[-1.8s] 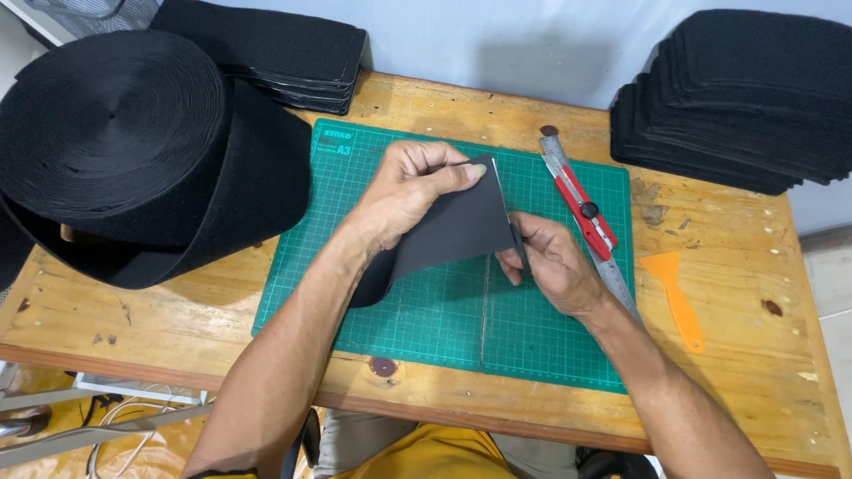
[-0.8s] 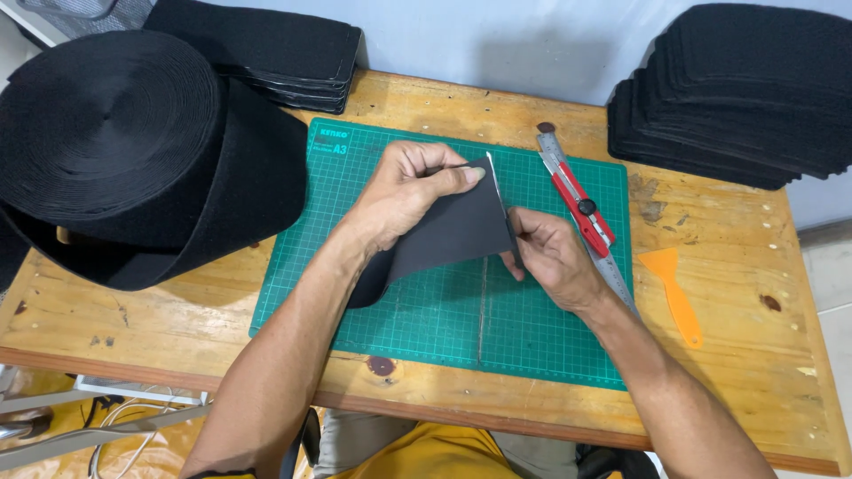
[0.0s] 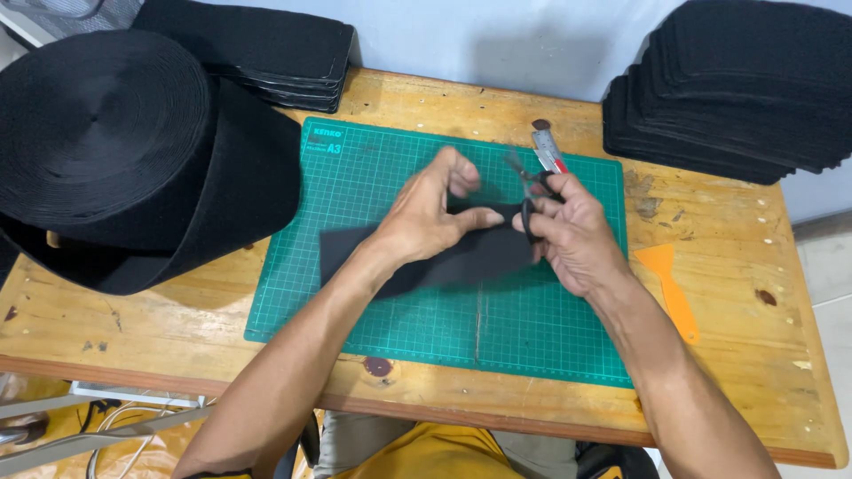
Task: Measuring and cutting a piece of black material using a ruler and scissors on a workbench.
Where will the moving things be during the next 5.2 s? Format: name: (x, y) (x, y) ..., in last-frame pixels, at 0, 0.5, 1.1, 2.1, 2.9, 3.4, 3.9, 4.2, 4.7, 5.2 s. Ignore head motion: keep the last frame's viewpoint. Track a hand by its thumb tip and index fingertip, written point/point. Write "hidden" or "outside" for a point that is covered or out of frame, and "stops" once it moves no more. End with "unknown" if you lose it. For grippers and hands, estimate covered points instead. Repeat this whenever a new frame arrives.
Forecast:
black rectangular sheet: (439, 266) (478, 153) (416, 124) (419, 123) (420, 124) (421, 125) (425, 126) (431, 126) (435, 126) (442, 132)
black-handled scissors: (528, 186) (555, 177) (525, 195) (510, 210) (511, 209) (510, 211) (512, 208) stops
left hand: (494, 222)/(474, 183) (511, 176)/(496, 208) (460, 151)/(441, 121) (465, 170)/(448, 128) (465, 171)/(449, 131) (466, 174)/(449, 131) (469, 176)/(453, 137) (473, 182)/(458, 144) (476, 186)/(462, 145) (478, 193)/(468, 152)
right hand: (512, 215)/(532, 184) (533, 200)/(559, 185) (515, 217)/(511, 227) (502, 231)/(508, 248) (503, 232)/(511, 251) (503, 233)/(512, 253) (503, 232)/(512, 251) stops

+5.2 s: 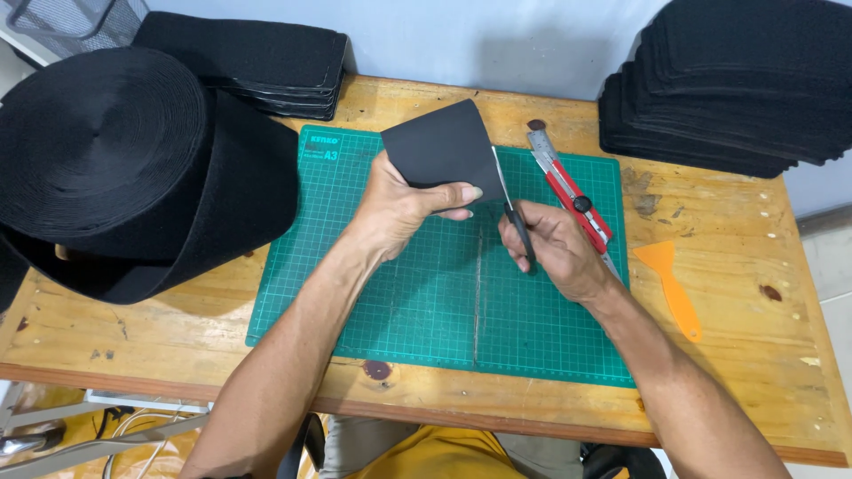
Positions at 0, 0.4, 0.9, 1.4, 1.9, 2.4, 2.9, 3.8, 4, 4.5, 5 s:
black rectangular sheet: (435, 137) (441, 142) (454, 152) (442, 136) (440, 136) (426, 139) (422, 141) (426, 144) (426, 145) (437, 151) (445, 159)
black-handled scissors: (511, 208) (512, 205) (538, 185) (531, 190) (523, 194) (525, 196) (506, 216) (506, 214) (508, 216) (508, 212) (510, 209)
left hand: (473, 197)/(462, 156) (478, 202)/(468, 164) (488, 211)/(480, 170) (459, 160)/(452, 125) (460, 160)/(451, 128) (452, 162)/(435, 131) (448, 155)/(432, 125) (451, 162)/(436, 132) (452, 160)/(438, 131) (461, 174)/(446, 142) (471, 185)/(456, 152)
right hand: (502, 229)/(510, 250) (503, 228)/(511, 248) (519, 207)/(519, 218) (510, 214)/(525, 202) (502, 220)/(520, 207) (513, 219)/(519, 229) (501, 237)/(507, 252) (498, 240)/(506, 255) (500, 240)/(507, 254) (501, 240)/(508, 252) (504, 232)/(508, 247)

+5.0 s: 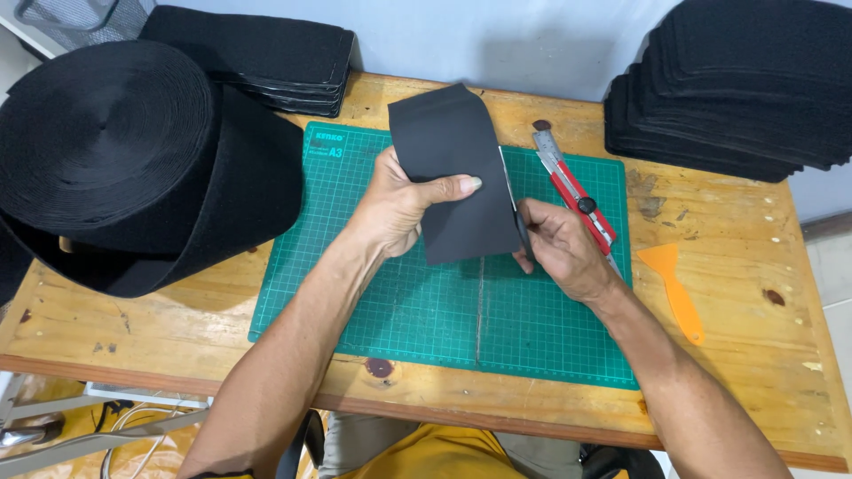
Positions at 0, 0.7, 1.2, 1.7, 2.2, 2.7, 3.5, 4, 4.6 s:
black rectangular sheet: (451, 157) (457, 165) (457, 164) (441, 144) (438, 149) (444, 162) (455, 168) (464, 181) (461, 180)
black-handled scissors: (515, 209) (517, 208) (530, 193) (524, 195) (517, 205) (511, 211) (513, 208) (517, 204) (528, 195)
left hand: (476, 184)/(462, 150) (480, 187)/(468, 154) (478, 187)/(467, 153) (463, 155)/(450, 136) (457, 145)/(446, 131) (465, 155)/(454, 141) (475, 169)/(466, 154) (479, 177)/(471, 160) (482, 174)/(472, 158)
right hand: (509, 232)/(512, 246) (508, 229)/(515, 249) (524, 211)/(512, 233) (516, 222)/(515, 225) (510, 225)/(506, 239) (504, 234)/(512, 254) (503, 229)/(510, 250) (507, 224)/(514, 248) (509, 211)/(507, 230)

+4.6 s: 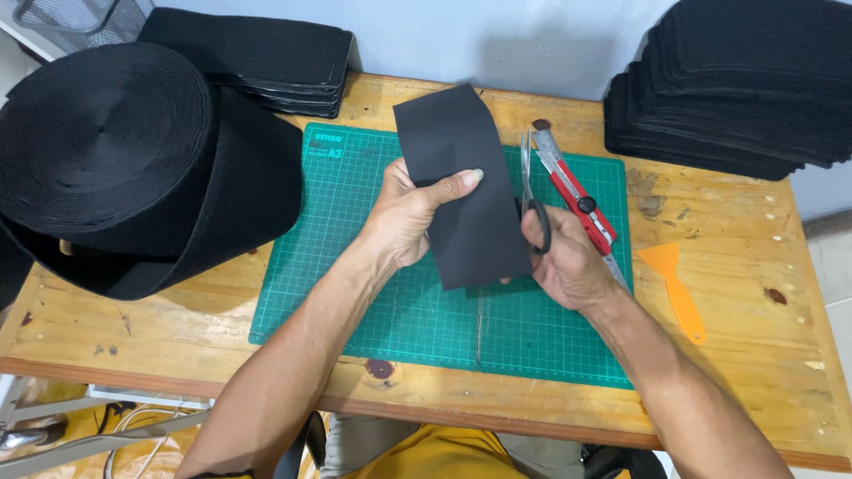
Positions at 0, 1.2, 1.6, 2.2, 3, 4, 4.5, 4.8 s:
black rectangular sheet: (461, 180) (445, 178) (448, 181) (451, 185) (463, 202) (456, 214) (452, 217) (456, 221)
black-handled scissors: (527, 194) (511, 207) (511, 212) (512, 209) (516, 206) (507, 220) (561, 173) (519, 204)
left hand: (481, 174)/(471, 158) (452, 143)/(441, 132) (460, 153)/(449, 140) (465, 159)/(456, 143) (479, 176)/(470, 160) (453, 144)/(441, 135) stops
right hand: (508, 210)/(507, 230) (504, 226)/(512, 246) (496, 231)/(507, 254) (497, 228)/(507, 254) (506, 224)/(513, 250) (490, 244)/(512, 241) (542, 186)/(536, 214) (508, 225)/(512, 246)

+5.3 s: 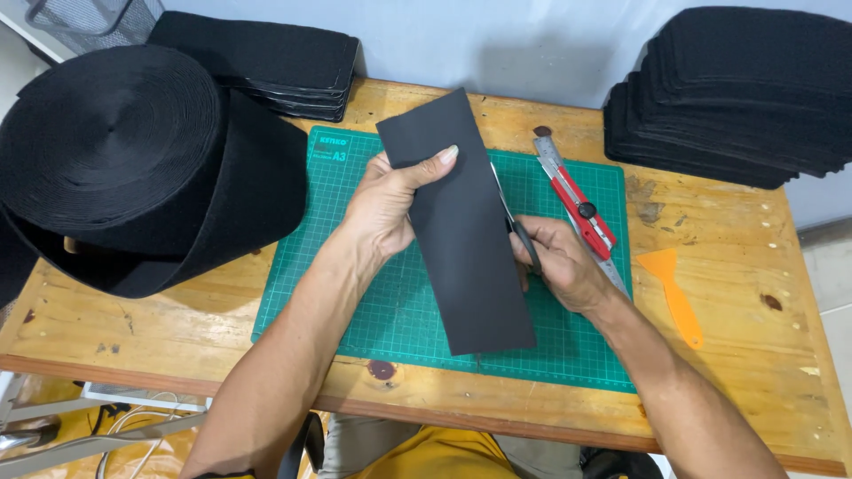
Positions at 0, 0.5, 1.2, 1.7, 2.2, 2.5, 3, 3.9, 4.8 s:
black rectangular sheet: (458, 224) (465, 231) (465, 241) (465, 240) (469, 247) (472, 247) (474, 247) (470, 251) (478, 266)
black-handled scissors: (511, 221) (513, 220) (513, 215) (513, 216) (513, 213) (516, 212) (527, 209) (550, 188) (516, 217)
left hand: (462, 153)/(453, 143) (472, 162)/(462, 152) (480, 171)/(469, 162) (480, 171)/(469, 163) (485, 179)/(475, 168) (487, 180)/(478, 170) (486, 179)/(475, 169) (472, 166)/(460, 160) (485, 177)/(472, 170)
right hand: (504, 241)/(507, 259) (500, 238)/(506, 261) (501, 231)/(506, 257) (499, 239)/(507, 260) (498, 235)/(509, 256) (502, 233)/(510, 257) (499, 227)/(508, 253) (530, 208)/(528, 229) (495, 229)/(492, 252)

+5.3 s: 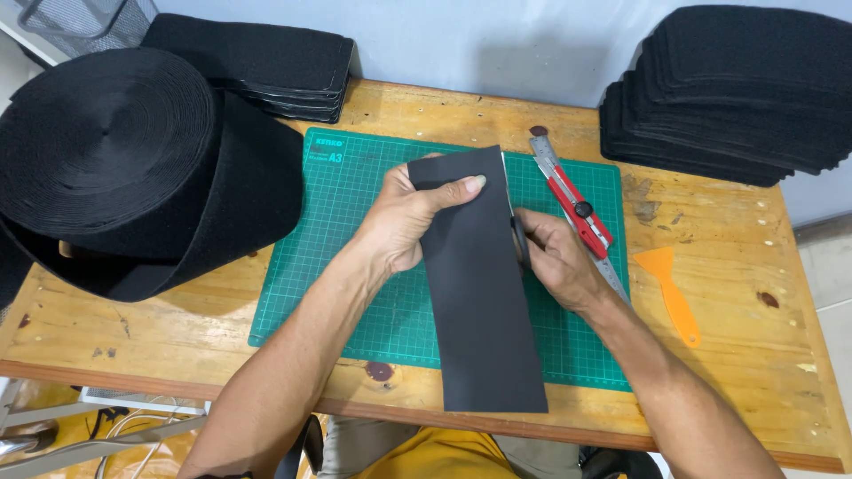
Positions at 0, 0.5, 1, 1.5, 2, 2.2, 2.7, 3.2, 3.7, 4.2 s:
black rectangular sheet: (475, 274) (474, 276) (465, 257) (469, 253) (470, 256) (470, 254) (461, 284) (452, 258) (442, 201) (354, 157)
black-handled scissors: (513, 214) (513, 214) (566, 173) (521, 206) (508, 220) (509, 218) (550, 190) (560, 180) (553, 185) (544, 189)
left hand: (486, 184)/(473, 178) (489, 188)/(473, 181) (475, 177)/(463, 172) (466, 164)/(455, 159) (471, 168)/(459, 162) (471, 166)/(459, 162) (490, 203)/(474, 193) (476, 165)/(490, 198) (535, 233)/(514, 176) (475, 163)/(450, 147)
right hand: (495, 230)/(499, 252) (494, 231)/(503, 257) (551, 182)/(536, 215) (512, 222)/(511, 249) (497, 238)/(510, 263) (499, 235)/(511, 262) (528, 207)/(524, 220) (538, 204)/(551, 190) (528, 205)/(549, 200) (524, 206)/(524, 226)

